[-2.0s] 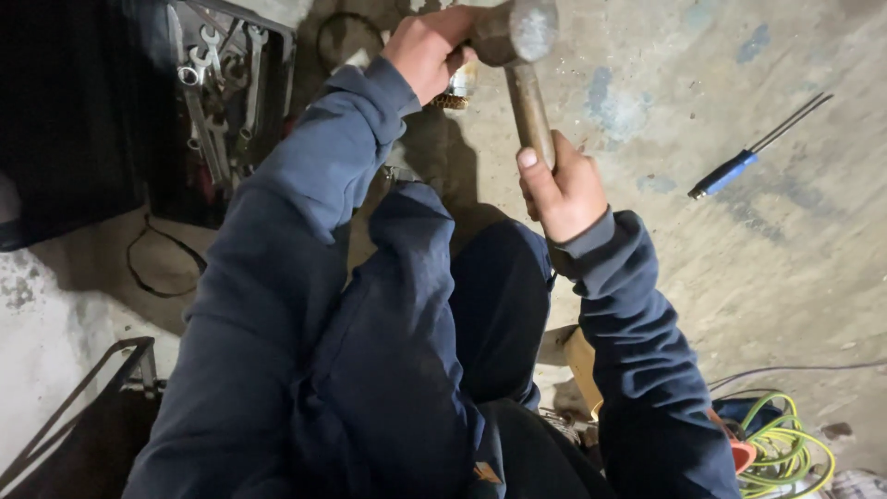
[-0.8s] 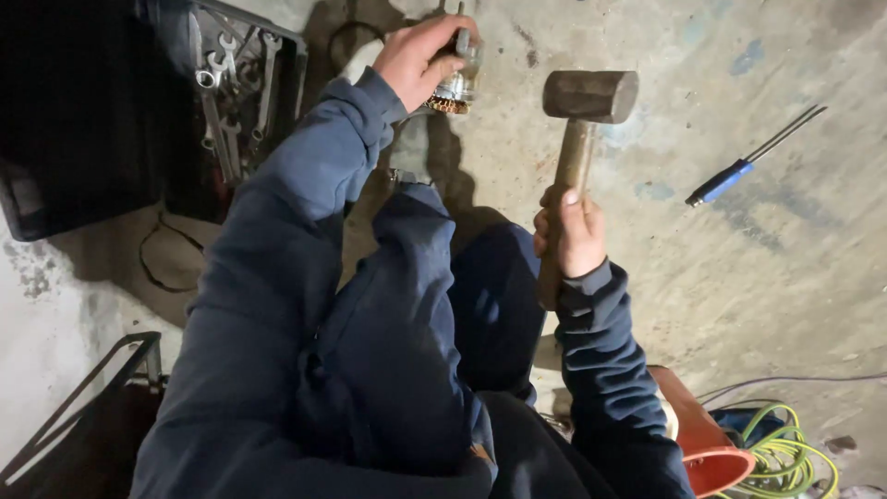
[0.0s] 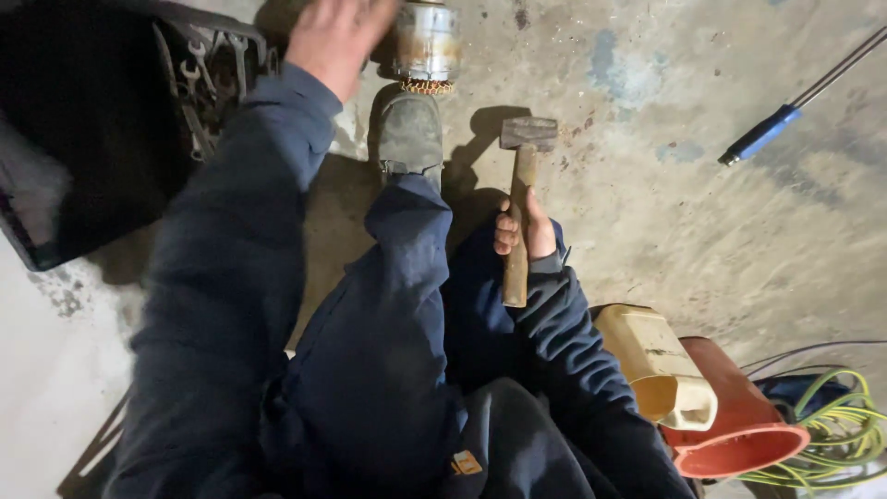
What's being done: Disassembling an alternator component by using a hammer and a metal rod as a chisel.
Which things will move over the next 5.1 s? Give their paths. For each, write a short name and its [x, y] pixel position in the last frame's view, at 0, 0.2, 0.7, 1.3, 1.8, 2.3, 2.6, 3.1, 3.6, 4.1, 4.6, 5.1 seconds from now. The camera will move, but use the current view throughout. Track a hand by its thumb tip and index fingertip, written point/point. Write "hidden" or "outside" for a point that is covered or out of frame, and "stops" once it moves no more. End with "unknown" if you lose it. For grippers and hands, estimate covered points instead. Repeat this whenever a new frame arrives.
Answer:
wooden-handled club hammer: [524, 177] [530, 181] [560, 182] [515, 159] [494, 150] [573, 175] [594, 244] [606, 281] [704, 367] [787, 397] [622, 253] [516, 239]
alternator rotor with copper windings: [425, 44] [441, 58] [458, 87] [504, 104] [487, 104] [510, 112] [551, 166] [515, 146] [488, 132] [454, 130] [432, 139] [409, 121]
left hand: [349, 47]/outside [413, 66]/[467, 67] [408, 115]/[469, 60] [463, 145]/[497, 66] [450, 142]/[491, 67] [477, 150]/[501, 72] [525, 170]/[550, 113] [501, 162]/[522, 96] [495, 150]/[507, 100] [472, 156]/[477, 90] [442, 169]/[436, 100] [421, 163]/[409, 84]
right hand: [533, 191]/[507, 207] [537, 194]/[512, 209] [568, 210]/[528, 212] [492, 207]/[492, 209] [477, 197]/[476, 199] [538, 232]/[539, 240] [559, 275]/[564, 275] [543, 281]/[548, 275] [573, 302]/[578, 297] [588, 296]/[588, 295] [556, 296]/[559, 289] [513, 268]/[504, 275]

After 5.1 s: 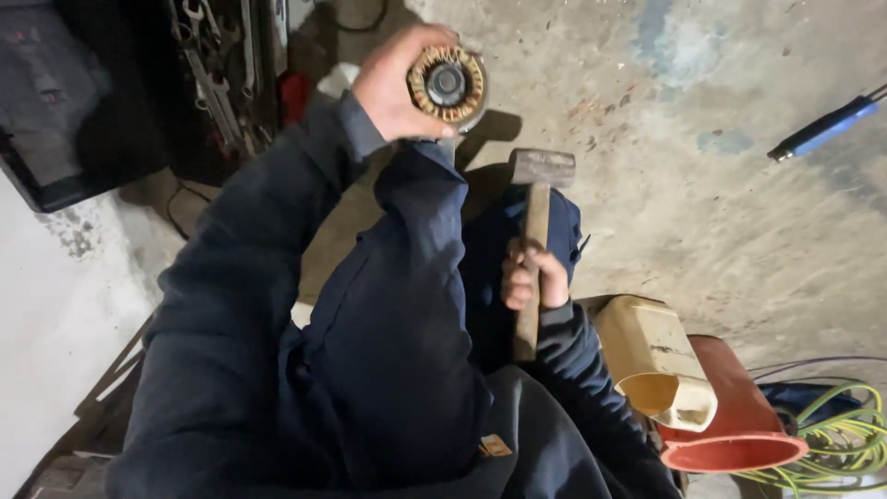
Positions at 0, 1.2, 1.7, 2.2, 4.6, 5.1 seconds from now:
wooden-handled club hammer: [538, 222] [531, 209] [527, 205] [610, 123] [618, 142] [618, 142]
alternator rotor with copper windings: [446, 85] [440, 59] hidden hidden hidden [509, 10]
left hand: [449, 133]/[445, 45] [438, 89]/[451, 43] unknown
right hand: [532, 252]/[521, 258] [536, 228]/[519, 237] [538, 223]/[516, 229] [581, 179]/[613, 153] unknown

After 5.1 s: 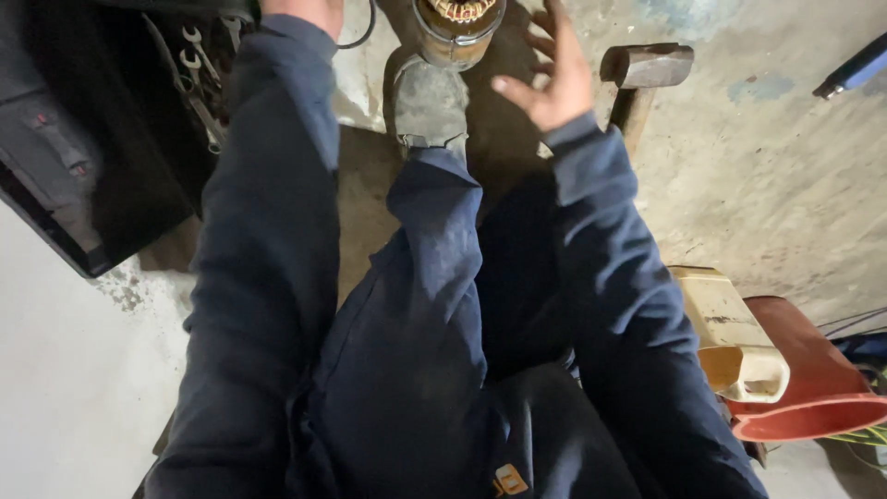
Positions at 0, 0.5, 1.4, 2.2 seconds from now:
wooden-handled club hammer: [636, 103] [628, 100] [627, 100] [627, 64]
flat metal chisel rod: hidden hidden [465, 21] outside
right hand: [497, 86]/[543, 7] [623, 118]/[647, 94] [606, 130]/[637, 114] [599, 141]/[657, 75]

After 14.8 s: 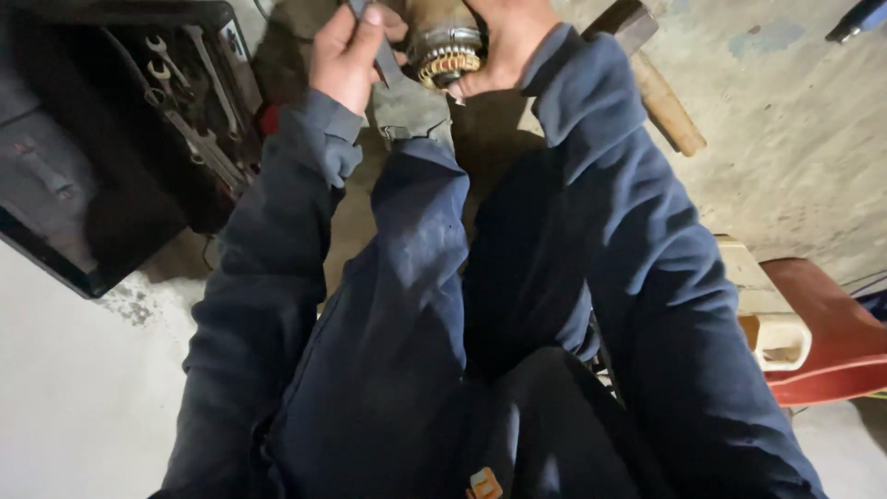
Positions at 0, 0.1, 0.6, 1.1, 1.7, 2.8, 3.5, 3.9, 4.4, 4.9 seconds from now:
wooden-handled club hammer: [649, 78] [649, 78] [649, 78] [649, 78] [649, 78] hidden [717, 114] [644, 164] [598, 137] [596, 149]
flat metal chisel rod: [377, 42] [398, 48] [456, 107] [459, 87] [497, 102] [504, 119] [514, 96] [510, 107] [512, 89] [485, 77]
alternator rotor with copper windings: [445, 42] [466, 62] [506, 145] [498, 150] [506, 156] [490, 148] stops
left hand: [368, 21]/[387, 22] [401, 33]/[415, 39] [465, 118]/[468, 122] [469, 105]/[473, 107] [505, 135]/[500, 110] [515, 129]/[508, 107] [513, 117]/[510, 90] [506, 114]/[511, 88] [509, 95]/[507, 65] [487, 76]/[495, 56]
right hand: [459, 90]/[446, 5] [478, 107]/[461, 14] [505, 164]/[505, 101] [500, 170]/[512, 98] [498, 174]/[513, 102] unknown

